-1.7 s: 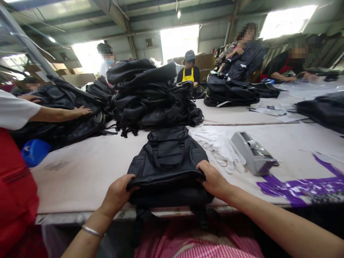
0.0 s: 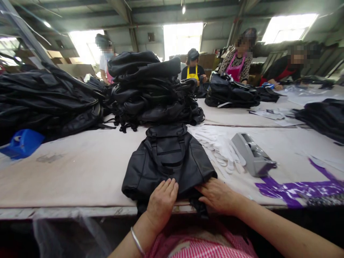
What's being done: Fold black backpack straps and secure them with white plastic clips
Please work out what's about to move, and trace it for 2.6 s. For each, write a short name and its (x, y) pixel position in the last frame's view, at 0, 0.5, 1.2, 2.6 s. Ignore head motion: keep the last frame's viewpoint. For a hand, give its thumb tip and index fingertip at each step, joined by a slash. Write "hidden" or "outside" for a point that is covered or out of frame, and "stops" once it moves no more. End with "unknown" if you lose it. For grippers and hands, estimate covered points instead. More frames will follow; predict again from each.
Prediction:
left hand: (173, 194)/(179, 186) (175, 195)/(179, 186) (133, 185)/(141, 179) (129, 192)/(135, 186)
right hand: (201, 199)/(191, 186) (196, 180)/(191, 177) (189, 184)/(181, 173) (189, 185)/(183, 174)

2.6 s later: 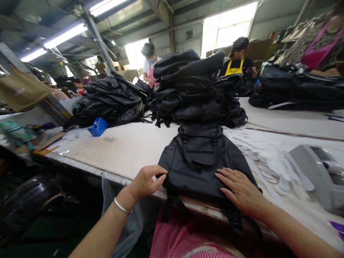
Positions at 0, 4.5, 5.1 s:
black backpack: (203, 163) (196, 171) (190, 165)
right hand: (222, 190)/(216, 176) (237, 172)/(237, 166) (217, 136)/(223, 137)

